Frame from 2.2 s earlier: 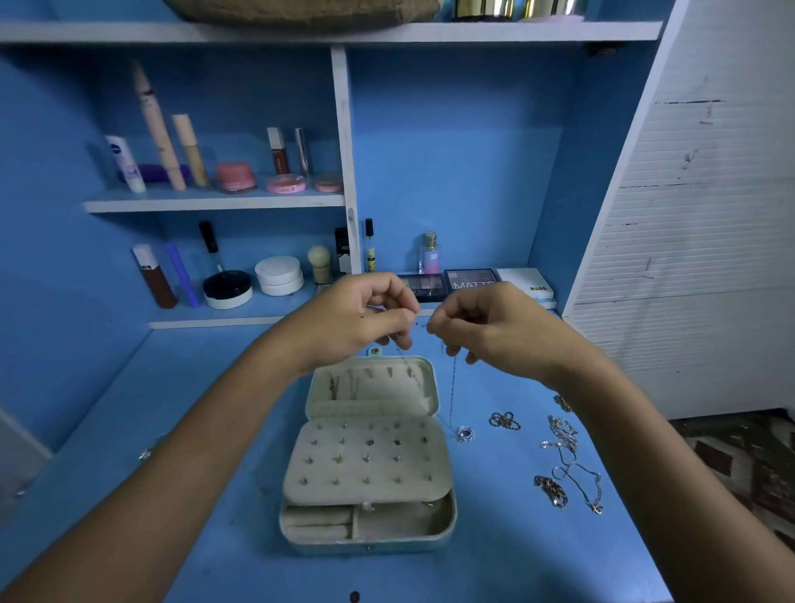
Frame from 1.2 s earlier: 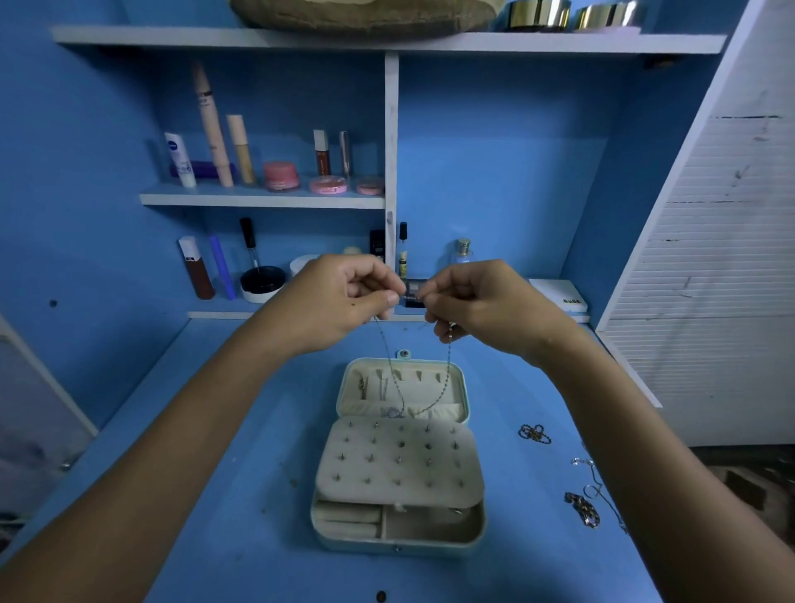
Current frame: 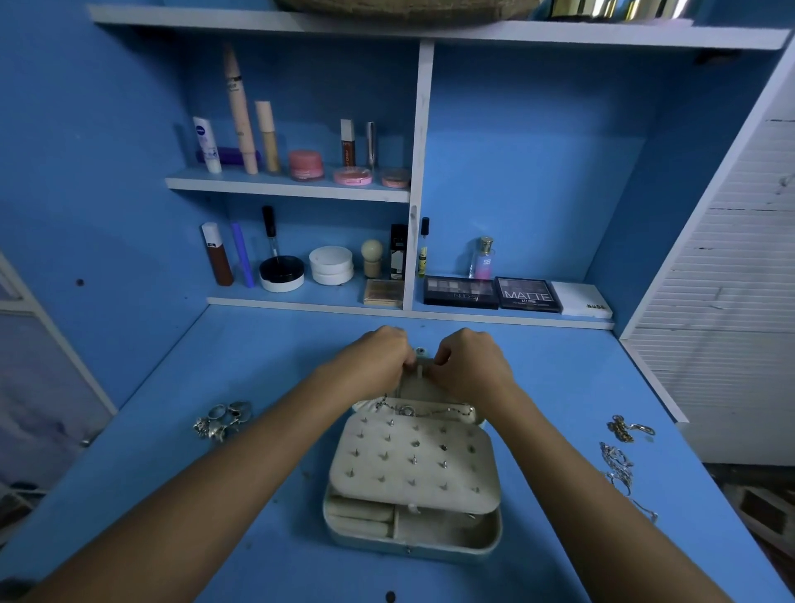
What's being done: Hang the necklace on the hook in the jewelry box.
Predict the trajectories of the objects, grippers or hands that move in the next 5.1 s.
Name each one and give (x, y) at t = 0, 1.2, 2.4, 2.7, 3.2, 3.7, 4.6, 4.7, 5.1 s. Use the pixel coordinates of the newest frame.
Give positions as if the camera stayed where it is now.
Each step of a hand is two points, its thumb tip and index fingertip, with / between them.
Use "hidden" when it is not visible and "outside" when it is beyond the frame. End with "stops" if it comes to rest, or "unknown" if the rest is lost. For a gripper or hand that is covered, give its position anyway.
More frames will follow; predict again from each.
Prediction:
silver necklace with ring pendant: (410, 409) (408, 400) (419, 388) (419, 380) (419, 389) hidden hidden hidden hidden
left hand: (388, 361)/(401, 370) (390, 374)/(404, 375) (422, 374)/(425, 375) (418, 359)/(421, 359) (415, 375)/(429, 372) (408, 381)/(423, 400) (426, 394)/(426, 403) stops
right hand: (430, 366)/(437, 373) (423, 372)/(409, 368) (436, 396)/(429, 398) (438, 388)/(432, 387) (443, 407)/(438, 404) stops

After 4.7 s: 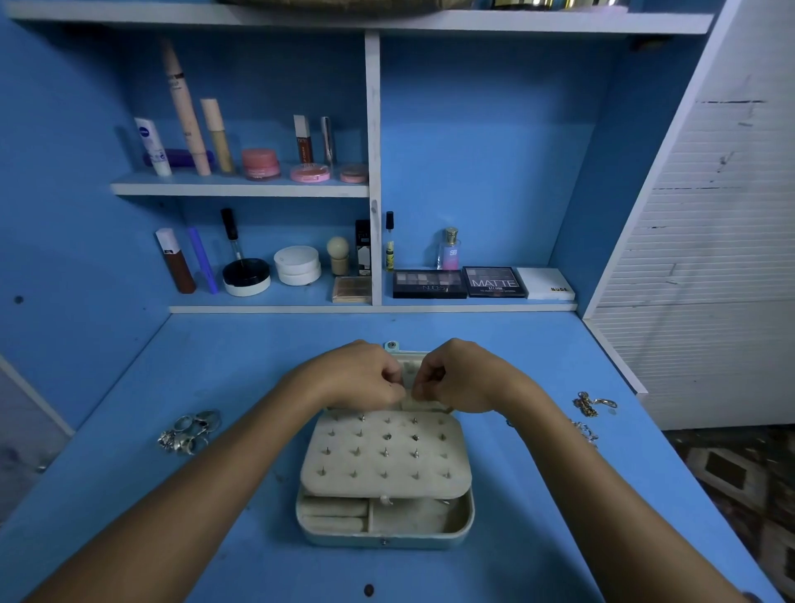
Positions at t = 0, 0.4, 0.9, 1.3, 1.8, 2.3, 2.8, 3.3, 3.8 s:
thin silver chain necklace: (584, 431) (584, 431) (584, 431) (584, 431) (584, 431) (593, 439) (600, 439) (596, 429) (578, 409)
left hand: (397, 388)/(396, 400) (396, 391)/(399, 395) (428, 383)/(428, 388) (523, 397)/(522, 401) (570, 431)/(578, 433) (584, 435)/(588, 431) (586, 426)/(591, 429) (580, 420)/(583, 426) (582, 387)/(581, 388)
right hand: (419, 390)/(416, 394) (419, 394)/(414, 397) (458, 375)/(454, 376) (556, 394)/(555, 399) (588, 444)/(592, 442) (602, 442)/(603, 448) (609, 441)/(611, 451) (598, 440)/(599, 444) (609, 401)/(614, 401)

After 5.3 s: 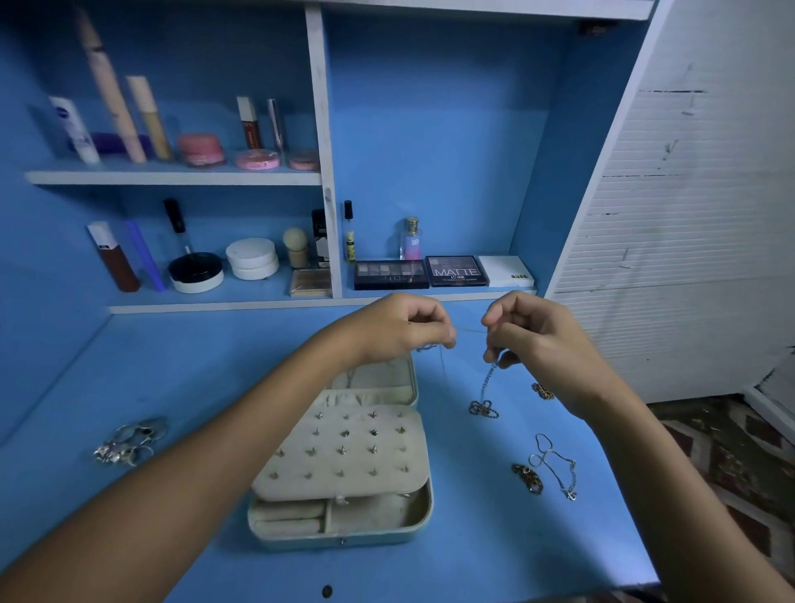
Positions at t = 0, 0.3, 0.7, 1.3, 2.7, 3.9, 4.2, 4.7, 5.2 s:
thin silver chain necklace: (472, 379) (462, 379) (415, 366) (398, 353) (384, 384) (387, 383) (382, 382) (386, 387) (387, 385)
left hand: (454, 332)/(453, 343) (418, 308)/(416, 318) (361, 303)/(360, 310) (366, 366)/(368, 366) (347, 348)/(362, 346) (368, 376)/(374, 365) (350, 369)/(351, 357) (379, 380)/(383, 374) (375, 376)/(378, 376)
right hand: (494, 333)/(486, 329) (460, 319)/(451, 322) (420, 307)/(423, 315) (392, 300)/(408, 315) (385, 340)/(398, 351) (398, 345)/(395, 352) (376, 353)/(363, 349) (396, 358)/(387, 356) (404, 366)/(391, 371)

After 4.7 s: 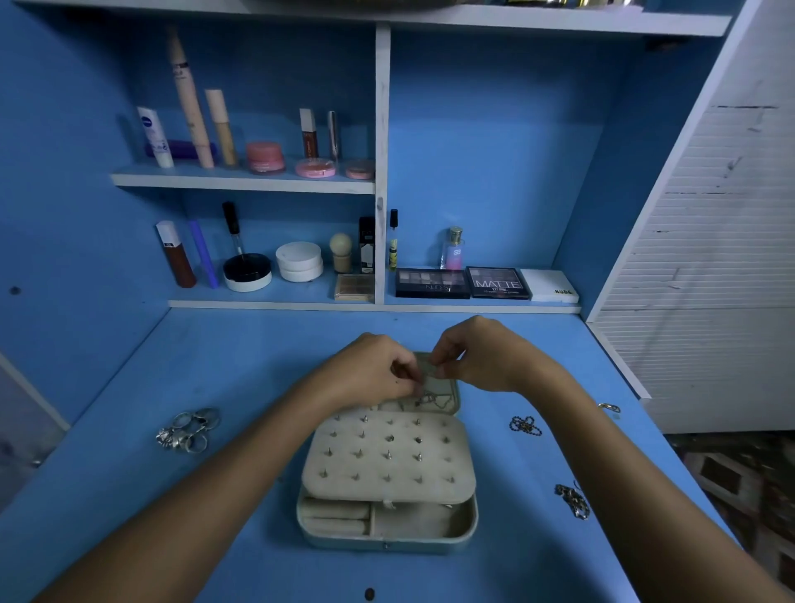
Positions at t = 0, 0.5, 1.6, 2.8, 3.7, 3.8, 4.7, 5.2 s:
thin silver chain necklace: (430, 395) (432, 394) (423, 388) hidden hidden hidden (418, 380) (418, 380)
left hand: (422, 388)/(425, 382) (418, 384)/(422, 384) (412, 368)/(428, 377) (420, 389)/(418, 400) (465, 385)/(467, 392) (483, 392)/(484, 399) (515, 419)/(521, 425) (525, 390)/(522, 391)
right hand: (440, 367)/(430, 364) (447, 376)/(434, 380) (436, 397)/(431, 397) (435, 394)/(435, 396) (498, 381)/(497, 383) (517, 391)/(516, 394) (544, 426)/(541, 431) (538, 428)/(538, 426)

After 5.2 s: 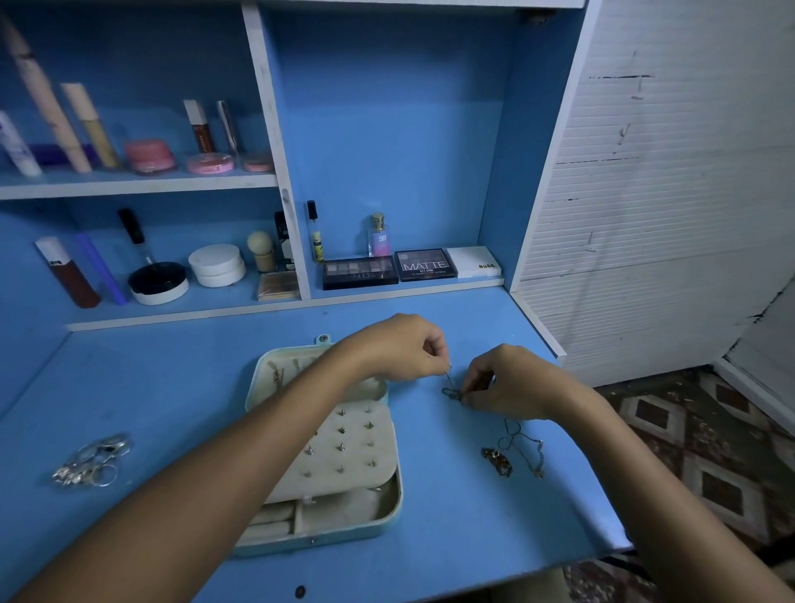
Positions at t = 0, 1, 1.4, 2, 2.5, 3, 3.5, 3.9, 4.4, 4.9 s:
dark beaded chain necklace: (452, 389) (403, 366) (383, 359) (362, 362) (364, 369) stops
left hand: (446, 364)/(445, 366) (389, 330)/(390, 334) (352, 317)/(371, 321) (339, 342)/(342, 340) (333, 345)/(355, 348) (330, 354)/(356, 357) (354, 354)/(357, 351) (351, 350)/(362, 345) (361, 376)/(366, 373) (355, 374)/(360, 369)
right hand: (464, 398)/(463, 397) (430, 330)/(424, 337) (393, 311)/(390, 320) (371, 334)/(377, 344) (380, 343)/(382, 347) (374, 351)/(380, 351) (375, 350)/(369, 343) (377, 358)/(363, 345) (380, 366)/(377, 370) (377, 373)/(371, 380)

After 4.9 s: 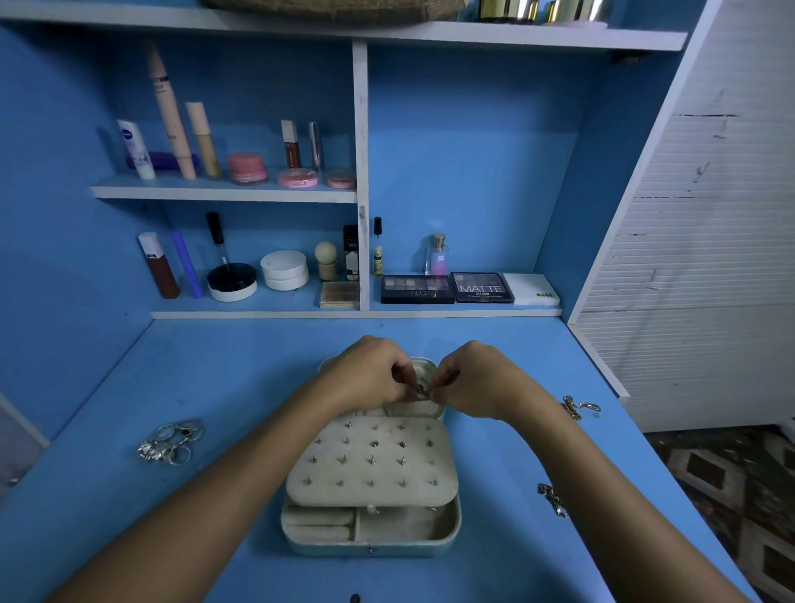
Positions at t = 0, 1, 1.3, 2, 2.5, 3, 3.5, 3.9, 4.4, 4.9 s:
gold chain necklace: (576, 408) (576, 408) (576, 408) (576, 408) (576, 408) (576, 408) (580, 410) (557, 407) (552, 401) (556, 396)
left hand: (412, 390)/(417, 386) (398, 385)/(411, 401) (402, 379)/(434, 381) (417, 393)/(426, 393) (419, 384)/(422, 395) (517, 383)/(517, 385) (579, 401)/(565, 399) (550, 400)/(553, 400) (550, 382)/(557, 392) (552, 373)/(558, 379)
right hand: (436, 392)/(430, 398) (449, 397)/(426, 407) (450, 398)/(430, 408) (438, 396)/(429, 406) (450, 384)/(447, 393) (562, 380)/(559, 385) (585, 403)/(578, 401) (595, 403)/(587, 408) (574, 401)/(565, 390) (572, 398)/(570, 403)

